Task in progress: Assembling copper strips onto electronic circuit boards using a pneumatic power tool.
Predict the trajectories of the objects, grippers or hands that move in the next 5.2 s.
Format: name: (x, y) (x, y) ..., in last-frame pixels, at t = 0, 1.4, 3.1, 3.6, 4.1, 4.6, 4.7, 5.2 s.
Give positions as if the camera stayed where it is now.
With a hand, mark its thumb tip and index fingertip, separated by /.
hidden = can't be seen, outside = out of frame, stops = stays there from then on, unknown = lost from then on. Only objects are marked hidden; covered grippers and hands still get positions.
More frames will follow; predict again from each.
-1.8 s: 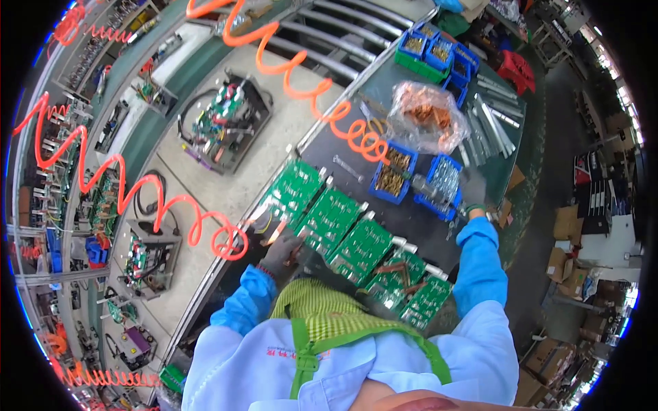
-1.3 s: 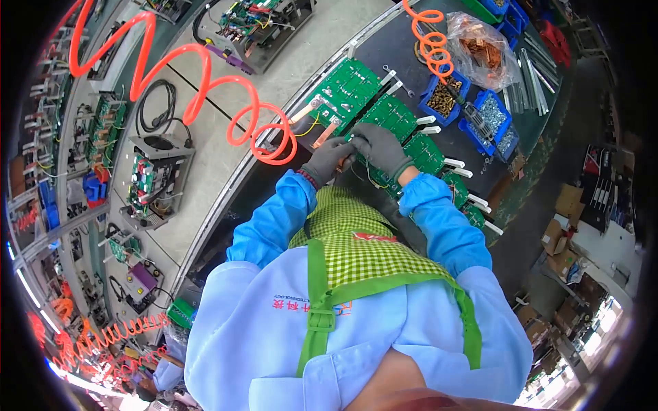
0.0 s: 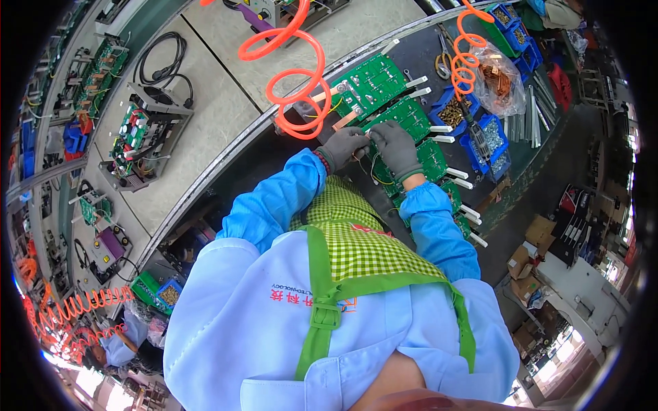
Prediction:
grey conveyor pallet: (170, 128) (170, 128) (163, 118) (169, 104) (212, 69) (265, 30) (274, 33) (274, 33)
open welding machine chassis: (147, 137) (147, 137) (141, 141) (145, 131) (192, 76) (264, 15) (281, 8) (281, 8)
left hand: (367, 141)/(369, 144) (366, 153)/(371, 149) (201, 171)/(198, 170) (194, 164)/(191, 164) (234, 125)/(230, 121) (260, 112)/(259, 121) (263, 142)/(262, 152) (375, 180)/(375, 183)
right hand: (374, 135)/(374, 131) (373, 135)/(377, 130) (403, 158)/(407, 158) (375, 165)/(380, 165) (385, 172)/(391, 170) (469, 221)/(472, 219) (473, 216)/(477, 214) (439, 198)/(443, 195)

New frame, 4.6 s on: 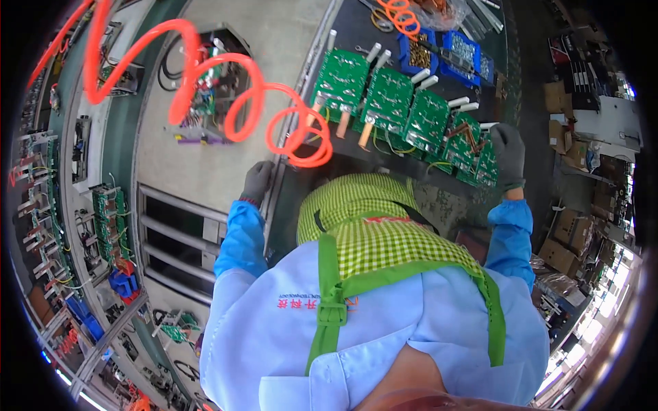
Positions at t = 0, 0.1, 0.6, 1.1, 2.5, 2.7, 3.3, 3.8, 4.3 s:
open welding machine chassis: (211, 87) (222, 66) stops
copper strip: hidden hidden hidden (478, 140) (403, 143) (391, 140) (386, 156) hidden hidden
left hand: (266, 163)/(271, 171) (287, 186)/(291, 194) (398, 155)/(399, 157) (372, 134)/(379, 138) (383, 135)/(387, 133) (384, 140)/(384, 137) (391, 134)/(391, 143) (377, 143)/(379, 156) (370, 148)/(370, 151)
right hand: (493, 136)/(494, 132) (494, 129)/(495, 125) (457, 133)/(458, 128) (477, 121)/(479, 119) (407, 141)/(401, 145) (394, 139)/(390, 144) (482, 105)/(472, 102) (477, 76)/(476, 70) (475, 69)/(476, 67)

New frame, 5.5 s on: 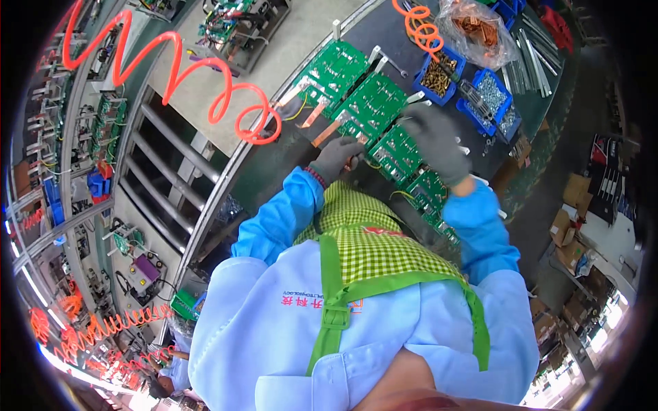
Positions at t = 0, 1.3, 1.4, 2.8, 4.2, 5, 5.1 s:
right hand: (405, 125)/(408, 115) (371, 143)/(370, 136) (370, 143)/(369, 136) (362, 141)/(376, 137) (378, 145)/(379, 136) (370, 145)/(371, 139) (370, 145)/(371, 139)

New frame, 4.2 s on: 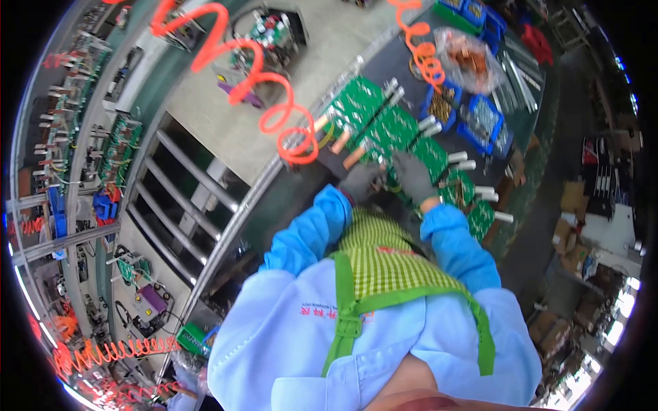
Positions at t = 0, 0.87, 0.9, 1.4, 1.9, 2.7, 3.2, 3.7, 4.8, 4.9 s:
left hand: (382, 171)/(383, 179) (385, 172)/(387, 173) (385, 173)/(386, 173) (383, 169)/(381, 180) (378, 173)/(381, 172) (377, 172)/(380, 172) (377, 174)/(380, 172) (376, 175)/(380, 174) (362, 198)/(367, 201) (370, 200)/(377, 204)
right hand: (395, 167)/(394, 159) (388, 167)/(388, 162) (388, 166)/(388, 161) (386, 165)/(386, 155) (380, 164)/(383, 158) (382, 166)/(382, 161) (379, 167)/(385, 161) (379, 165)/(388, 161) (456, 198)/(460, 197) (462, 198)/(465, 197)

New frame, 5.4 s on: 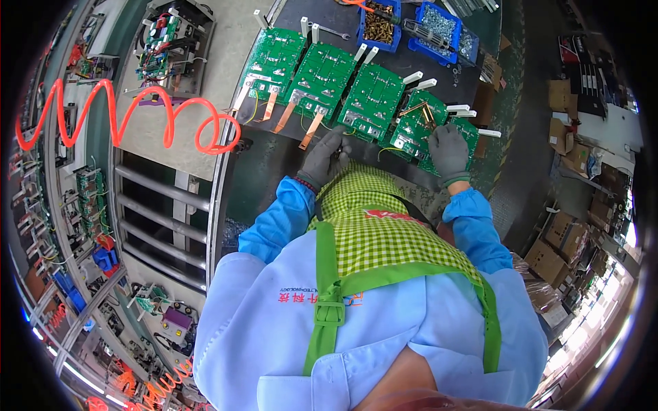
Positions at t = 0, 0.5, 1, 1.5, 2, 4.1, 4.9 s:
copper strip: (425, 128) (408, 133) (377, 140) (356, 134) (351, 141) hidden hidden
left hand: (336, 135)/(345, 130) (340, 121)/(345, 124) (343, 119)/(349, 123) (342, 124)/(353, 131) (352, 124)/(357, 124) (340, 132)/(337, 138) (350, 129)/(352, 132)
right hand: (432, 137)/(438, 136) (414, 152)/(412, 149) (376, 143)/(363, 147) (355, 137)/(346, 156) (365, 153)/(365, 165) (440, 25)/(440, 19) (344, 121)/(344, 114)

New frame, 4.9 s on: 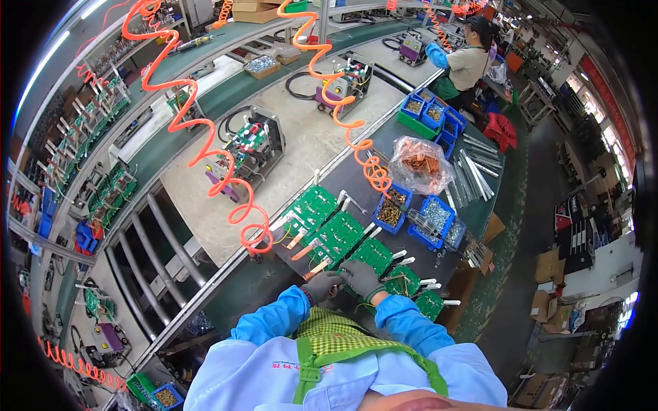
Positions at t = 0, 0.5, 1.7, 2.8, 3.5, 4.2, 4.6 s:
left hand: (342, 281)/(343, 284) (344, 276)/(344, 281) (339, 286)/(343, 283) (339, 283)/(343, 281) (331, 304)/(336, 307) (343, 298)/(347, 299) (348, 289)/(352, 290)
right hand: (341, 273)/(342, 268) (347, 273)/(346, 267) (344, 276)/(343, 272) (347, 277)/(353, 269) (402, 294)/(409, 289) (406, 294)/(409, 289) (398, 300)/(401, 297)

